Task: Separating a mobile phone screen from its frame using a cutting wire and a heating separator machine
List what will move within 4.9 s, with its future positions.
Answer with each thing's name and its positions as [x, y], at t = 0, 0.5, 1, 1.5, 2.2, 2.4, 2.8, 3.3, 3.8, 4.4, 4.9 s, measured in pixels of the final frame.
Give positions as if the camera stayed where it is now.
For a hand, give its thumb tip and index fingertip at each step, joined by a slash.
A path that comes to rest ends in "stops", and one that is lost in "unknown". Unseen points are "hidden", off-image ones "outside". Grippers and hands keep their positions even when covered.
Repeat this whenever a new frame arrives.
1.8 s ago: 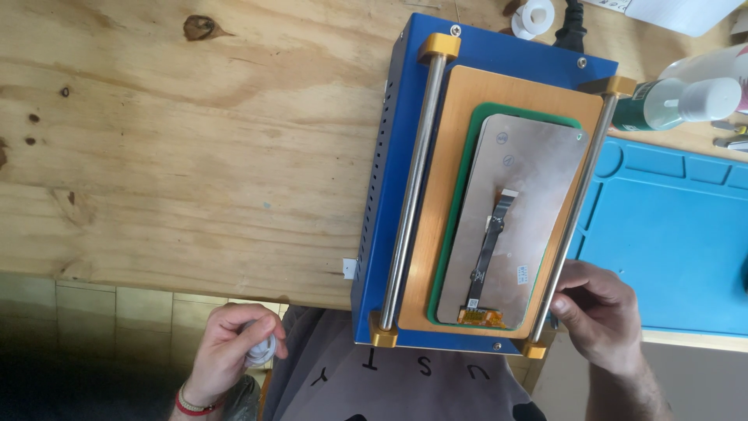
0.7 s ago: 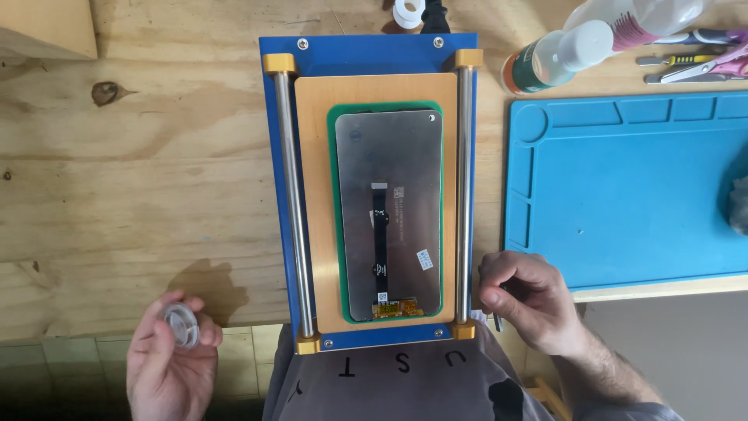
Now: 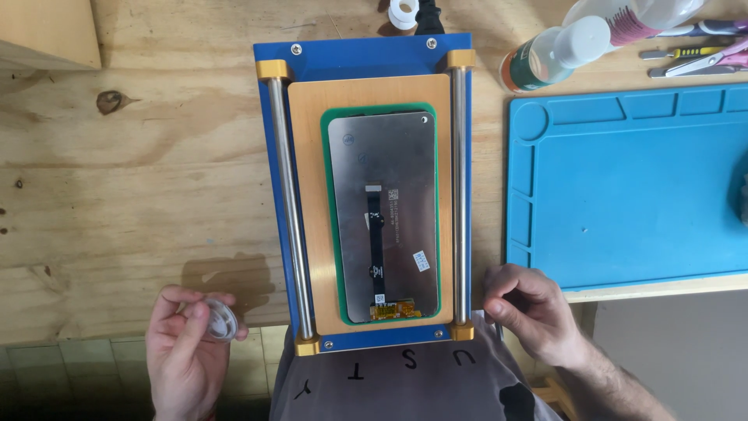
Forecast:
small white wire spool: [217, 320] [228, 314] [230, 319] [241, 336] [248, 366] [250, 369] [243, 374] [227, 373] [214, 372] hidden hidden
thin metal wire handle: [499, 326] [503, 332] [510, 338] [522, 333] [517, 296] [517, 294] hidden hidden hidden [487, 295] [492, 297]
left hand: [202, 306]/[199, 301] [216, 303]/[217, 289] [223, 294]/[240, 296] [244, 307]/[257, 314] [257, 332]/[268, 340] [260, 336]/[272, 345] [253, 343]/[262, 352] [234, 345]/[243, 351] [222, 346]/[230, 351] outside [288, 416]/outside
right hand: [491, 303]/[493, 312] [499, 308]/[500, 316] [505, 313]/[507, 321] [517, 307]/[520, 316] [514, 262]/[518, 272] [512, 259]/[515, 265] [504, 261]/[505, 266] [494, 269]/[498, 270] [488, 273]/[489, 271] [474, 283]/[478, 282] [481, 280]/[492, 285]

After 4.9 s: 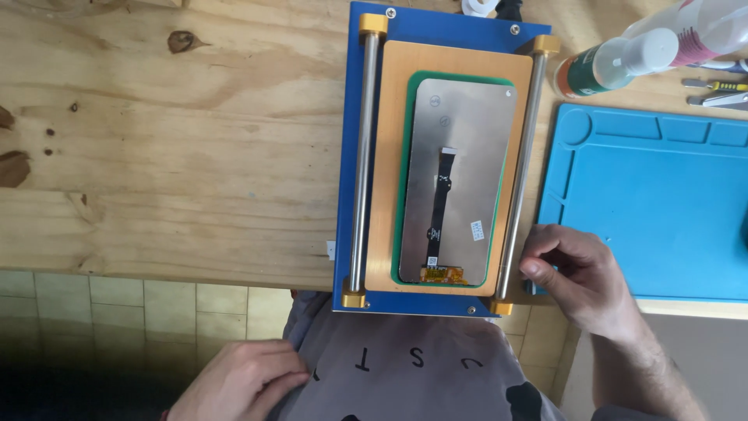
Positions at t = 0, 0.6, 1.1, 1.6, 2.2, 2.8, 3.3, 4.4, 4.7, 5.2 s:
thin metal wire handle: [532, 283] [534, 280] [537, 277] [555, 279] [575, 278] [582, 269] [599, 280] [639, 280] [655, 279] [655, 282]
fine cutting wire: hidden hidden hidden hidden hidden hidden [551, 261] [568, 257] [576, 258] hidden
left hand: [312, 376]/[303, 384] [333, 365]/[341, 360] [396, 318]/[394, 307] [379, 313]/[390, 307] [384, 316]/[403, 307] [387, 324]/[392, 319] [382, 331]/[390, 317] [398, 334]/[406, 335] [399, 334]/[409, 333] [391, 323]/[413, 326]
right hand: [524, 265]/[531, 272] [527, 258]/[530, 265] [528, 254]/[534, 260] [542, 260]/[546, 267] [558, 255]/[562, 263] [570, 249]/[571, 256] [585, 258]/[585, 269] [629, 259]/[622, 266] [643, 256]/[639, 268] [643, 259]/[637, 267]

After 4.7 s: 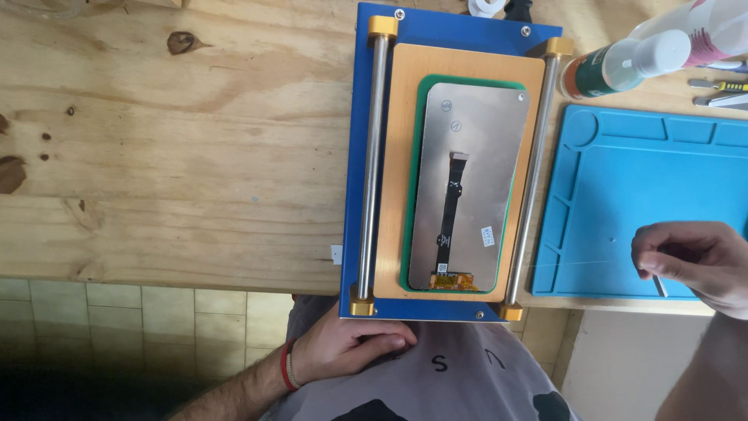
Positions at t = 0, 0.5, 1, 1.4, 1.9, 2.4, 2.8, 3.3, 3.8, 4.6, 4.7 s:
thin metal wire handle: [658, 283] [657, 284] [648, 275] [648, 274] [651, 275] [650, 275] [648, 275] [644, 275] [640, 276] [626, 271] [625, 271]
left hand: [403, 342]/[412, 341] [394, 331]/[416, 333] [389, 331]/[412, 335] [391, 327]/[408, 332] [388, 326]/[404, 326] [387, 324]/[402, 324] [386, 323]/[401, 321] [382, 322]/[392, 311] [379, 322]/[391, 307] [420, 359]/[417, 365] [420, 360]/[418, 366]
right hand: [645, 260]/[642, 271] [645, 262]/[638, 270] [635, 256]/[628, 263] [634, 254]/[627, 260] [642, 253]/[636, 261] [641, 255]/[635, 261] [638, 254]/[633, 259] [637, 254]/[630, 259] [630, 256]/[624, 261] [619, 251]/[611, 255] [618, 251]/[611, 256]

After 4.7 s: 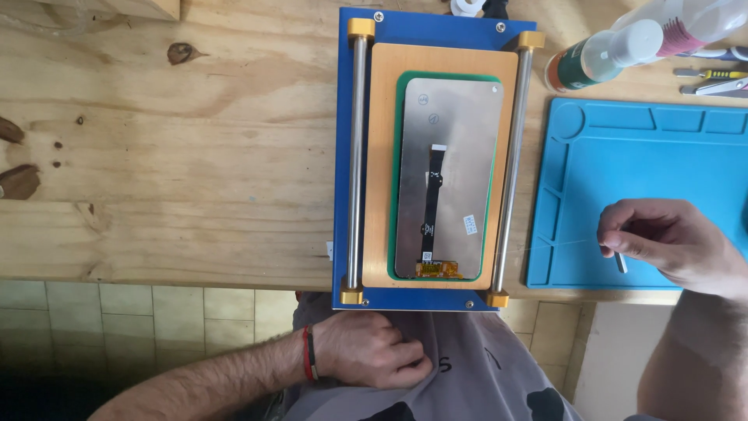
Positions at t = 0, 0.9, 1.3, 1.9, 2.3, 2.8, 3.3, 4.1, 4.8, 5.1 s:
small white wire spool: hidden hidden hidden hidden hidden [238, 275] [233, 249] [230, 251] [238, 241] [237, 243]
left hand: [417, 353]/[415, 358] [379, 381]/[372, 364] [307, 364]/[299, 375] [276, 324]/[277, 326] [265, 348]/[265, 350] [258, 266]/[265, 270] [254, 236]/[256, 248] [246, 238]/[252, 251] [252, 228]/[260, 237] [251, 229]/[258, 238]
right hand: [611, 242]/[605, 247] [603, 237]/[599, 243] [604, 239]/[599, 241] [605, 241]/[600, 243] [605, 242]/[599, 242] [606, 241]/[602, 243] [604, 248]/[601, 251] [553, 360]/[562, 367] [486, 377]/[484, 372] [459, 367]/[455, 367]

